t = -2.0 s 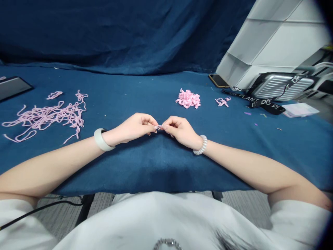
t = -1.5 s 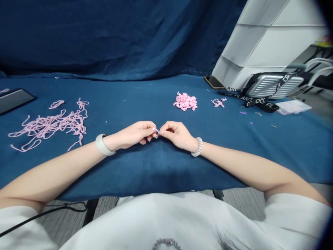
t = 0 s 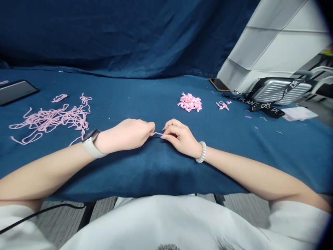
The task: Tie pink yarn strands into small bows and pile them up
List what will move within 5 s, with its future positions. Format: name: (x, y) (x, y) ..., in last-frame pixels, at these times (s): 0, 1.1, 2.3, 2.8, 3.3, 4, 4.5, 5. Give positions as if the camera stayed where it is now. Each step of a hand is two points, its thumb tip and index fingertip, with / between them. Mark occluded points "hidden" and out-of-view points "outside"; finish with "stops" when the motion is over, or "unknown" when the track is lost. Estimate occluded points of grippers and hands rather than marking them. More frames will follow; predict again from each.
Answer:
short pink yarn strand: (158, 133) (162, 133) (162, 130) (163, 131) (163, 126) (164, 130) (163, 130) (161, 130)
left hand: (152, 134)/(150, 137) (160, 128)/(157, 135) (162, 127)/(159, 132) (163, 129)/(159, 134) (162, 121)/(161, 124) (163, 128)/(163, 130) (154, 122)/(151, 130) (150, 122)/(143, 131)
right hand: (162, 136)/(164, 140) (167, 131)/(167, 135) (164, 133)/(164, 135) (167, 129)/(167, 131) (165, 131)/(165, 133) (166, 129)/(167, 132) (171, 126)/(174, 130) (172, 128)/(175, 130)

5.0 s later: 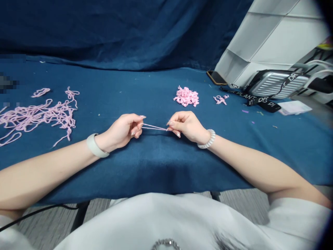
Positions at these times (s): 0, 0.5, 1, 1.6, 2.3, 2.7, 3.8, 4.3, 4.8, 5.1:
short pink yarn strand: (155, 127) (159, 122) (153, 119) (160, 128) (161, 125) (161, 125) (160, 126) (156, 127) stops
left hand: (144, 119)/(136, 129) (151, 118)/(150, 120) (150, 110)/(155, 111) (158, 120)/(161, 120) (162, 126)/(162, 123) (161, 125)/(159, 128) (161, 119)/(158, 126) (159, 119)/(156, 126) (160, 123)/(154, 129) (159, 123)/(154, 129)
right hand: (167, 124)/(170, 127) (166, 120)/(170, 124) (161, 124)/(164, 128) (163, 119)/(165, 121) (164, 119)/(167, 121) (164, 119)/(167, 121) (160, 119)/(162, 123) (160, 120)/(160, 122) (157, 123)/(158, 125) (157, 125)/(157, 122)

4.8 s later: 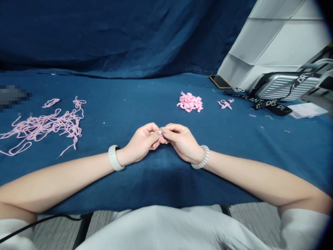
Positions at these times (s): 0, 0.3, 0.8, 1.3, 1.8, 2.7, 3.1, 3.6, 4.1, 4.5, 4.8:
left hand: (164, 131)/(158, 137) (163, 130)/(157, 136) (162, 127)/(156, 134) (164, 128)/(158, 134) (165, 134)/(159, 140) (168, 141)/(163, 147) (168, 138)/(162, 147) (164, 134)/(159, 141) stops
right hand: (161, 131)/(162, 133) (161, 133)/(160, 130) (162, 136)/(161, 127) (162, 130)/(164, 132) (162, 134)/(165, 134) (164, 143)/(154, 134) (165, 140)/(154, 132) (165, 132)/(161, 137) (163, 130)/(162, 135) (163, 128)/(164, 135) (164, 127)/(163, 136)

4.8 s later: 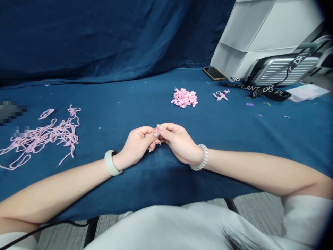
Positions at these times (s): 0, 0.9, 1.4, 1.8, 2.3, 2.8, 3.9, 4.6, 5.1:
right hand: (157, 127)/(157, 135) (159, 134)/(155, 136) (159, 128)/(163, 134) (159, 128)/(163, 132) (155, 116)/(164, 136) (152, 125)/(165, 134) (157, 134)/(159, 133) (157, 135)/(160, 136) (158, 141)/(162, 141)

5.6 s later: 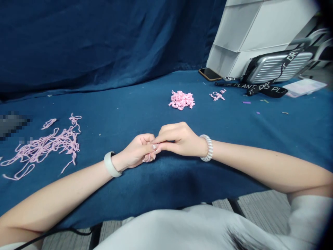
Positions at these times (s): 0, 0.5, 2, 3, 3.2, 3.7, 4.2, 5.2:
short pink yarn strand: (155, 149) (153, 147) (158, 139) (161, 141) (161, 140) (159, 141) (157, 143) (161, 134)
left hand: (159, 144)/(153, 148) (160, 140)/(154, 147) (163, 142)/(161, 147) (164, 142)/(162, 148) (163, 142)/(163, 148) (163, 142)/(161, 148) (163, 141)/(162, 145) (163, 141)/(163, 145)
right hand: (156, 149)/(155, 148) (156, 142)/(158, 144) (160, 133)/(155, 136) (154, 136)/(162, 141) (156, 131)/(161, 138) (159, 144)/(153, 144) (157, 136)/(158, 142) (161, 125)/(165, 132)

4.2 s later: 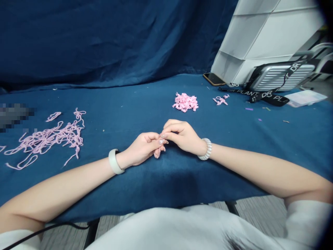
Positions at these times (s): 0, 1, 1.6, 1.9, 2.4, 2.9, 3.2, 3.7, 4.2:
short pink yarn strand: (161, 142) (165, 134) (162, 133) (164, 135) (164, 141) (164, 145) (162, 142) (163, 140) (159, 131)
left hand: (167, 141)/(165, 144) (167, 141)/(166, 145) (158, 139)/(161, 138) (159, 143)/(159, 144) (163, 153)/(160, 152) (164, 157)/(162, 155) (163, 154)/(163, 153) (157, 144)/(162, 143) (162, 138)/(162, 136)
right hand: (161, 135)/(161, 141) (166, 125)/(169, 132) (166, 125)/(168, 132) (165, 125)/(168, 131) (161, 130)/(165, 138) (159, 134)/(164, 140) (159, 135)/(164, 140) (160, 132)/(164, 138) (160, 131)/(163, 136)

